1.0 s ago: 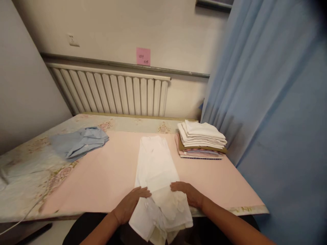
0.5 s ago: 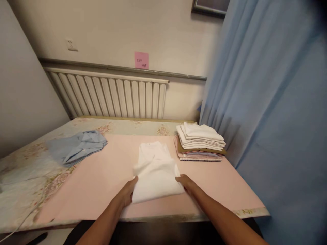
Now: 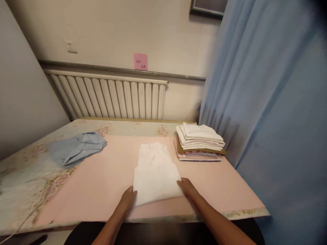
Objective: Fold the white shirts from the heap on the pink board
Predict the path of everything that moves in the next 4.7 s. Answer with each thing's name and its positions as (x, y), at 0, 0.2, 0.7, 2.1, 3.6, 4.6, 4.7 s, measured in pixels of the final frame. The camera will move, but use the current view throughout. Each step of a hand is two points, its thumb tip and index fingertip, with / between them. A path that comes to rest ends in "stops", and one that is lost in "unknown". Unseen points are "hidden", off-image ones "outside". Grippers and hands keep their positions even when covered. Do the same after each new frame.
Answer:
left hand: (136, 191)/(139, 191) (135, 193)/(137, 193) (157, 184)/(158, 174) (165, 183)/(166, 172) stops

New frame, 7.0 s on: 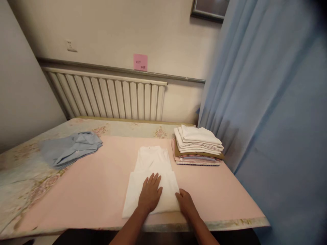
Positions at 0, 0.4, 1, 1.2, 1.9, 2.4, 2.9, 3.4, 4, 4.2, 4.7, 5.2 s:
white shirt: (152, 180) (152, 180) (152, 180) (152, 180) (152, 180) (152, 180) (152, 180) (152, 180) (152, 180) (150, 182) (144, 187) (143, 186)
right hand: (177, 193)/(176, 197) (177, 193)/(176, 197) (177, 193)/(177, 198) (177, 193)/(177, 198) (177, 194)/(177, 198) (168, 186)/(165, 177) (161, 186)/(160, 177) (161, 186)/(160, 177) (161, 186)/(160, 177) (160, 186)/(160, 177) (154, 191)/(153, 181) (151, 193)/(151, 181)

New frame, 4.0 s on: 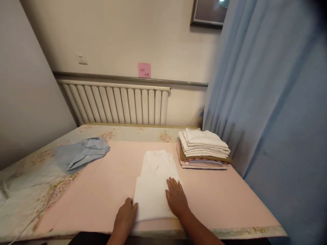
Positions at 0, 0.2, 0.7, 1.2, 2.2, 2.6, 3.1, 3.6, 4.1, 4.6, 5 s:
white shirt: (157, 186) (156, 186) (150, 191) (150, 190) (152, 188) stops
left hand: (135, 202)/(134, 204) (136, 194)/(136, 196) (129, 200)/(129, 195) (146, 185)/(146, 176) (152, 192)/(156, 182) stops
right hand: (168, 190)/(167, 181) (167, 190)/(167, 181) (161, 195)/(160, 185) (159, 197)/(158, 185) (160, 174)/(162, 166) (160, 169)/(161, 162) (159, 167)/(161, 159) (158, 159)/(159, 157) (131, 163)/(134, 163) stops

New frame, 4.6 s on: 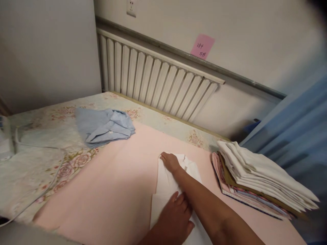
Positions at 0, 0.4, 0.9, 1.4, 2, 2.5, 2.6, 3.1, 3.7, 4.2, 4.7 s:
white shirt: (178, 199) (178, 199) (178, 199) (178, 199) (178, 199) (178, 199) (178, 199) (178, 199) (178, 199) (178, 206) (177, 201)
left hand: (198, 226)/(197, 202) (198, 225)/(197, 203) (195, 224)/(197, 204) (195, 225)/(198, 202) (196, 224)/(196, 209) (188, 216)/(198, 202) (187, 217)/(196, 202) outside/(189, 223) outside outside/(172, 232) (163, 221)/(175, 206)
right hand: (161, 156)/(161, 158) (160, 156)/(161, 157) (164, 159)/(167, 162) (166, 159)/(164, 157) (156, 176)/(157, 162) (199, 222)/(196, 201) (199, 222)/(196, 201) (210, 244)/(205, 218) outside outside/(222, 244) (214, 231)/(205, 215)

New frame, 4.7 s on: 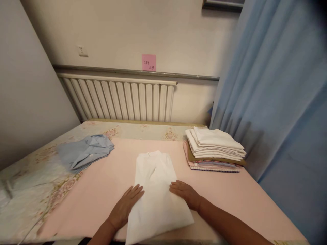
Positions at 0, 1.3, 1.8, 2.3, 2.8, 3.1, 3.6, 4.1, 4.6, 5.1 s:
left hand: (139, 206)/(145, 192) (136, 200)/(137, 202) (155, 194)/(155, 181) (165, 191)/(164, 179) (160, 190)/(158, 179) (157, 191)/(157, 179) (150, 189)/(147, 179) (152, 189)/(150, 178) (163, 187)/(163, 175) (154, 188)/(153, 178)
right hand: (176, 199)/(170, 191) (186, 191)/(184, 194) (185, 192)/(183, 194) (186, 192)/(183, 194) (183, 190)/(181, 182) (161, 192)/(158, 183) (169, 190)/(169, 180) (173, 195)/(173, 183) stops

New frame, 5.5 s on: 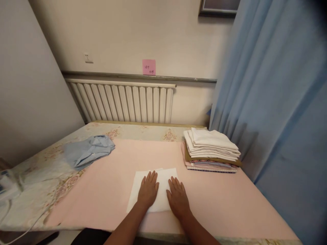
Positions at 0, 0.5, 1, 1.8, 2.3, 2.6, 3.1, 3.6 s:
white shirt: (155, 190) (155, 190) (155, 190) (155, 194) (156, 188) (185, 142) (214, 126) (210, 133)
left hand: (157, 183)/(158, 173) (156, 184)/(155, 174) (144, 189)/(141, 180) (135, 194)/(133, 198) (141, 180)/(143, 176) (169, 143)/(168, 137) (200, 127)/(200, 123) (198, 133)/(197, 134)
right hand: (168, 190)/(168, 180) (169, 190)/(169, 180) (172, 191)/(172, 182) (179, 193)/(180, 201) (177, 188)/(174, 185) (207, 141)/(204, 140) (234, 126)/(231, 126) (226, 129)/(226, 126)

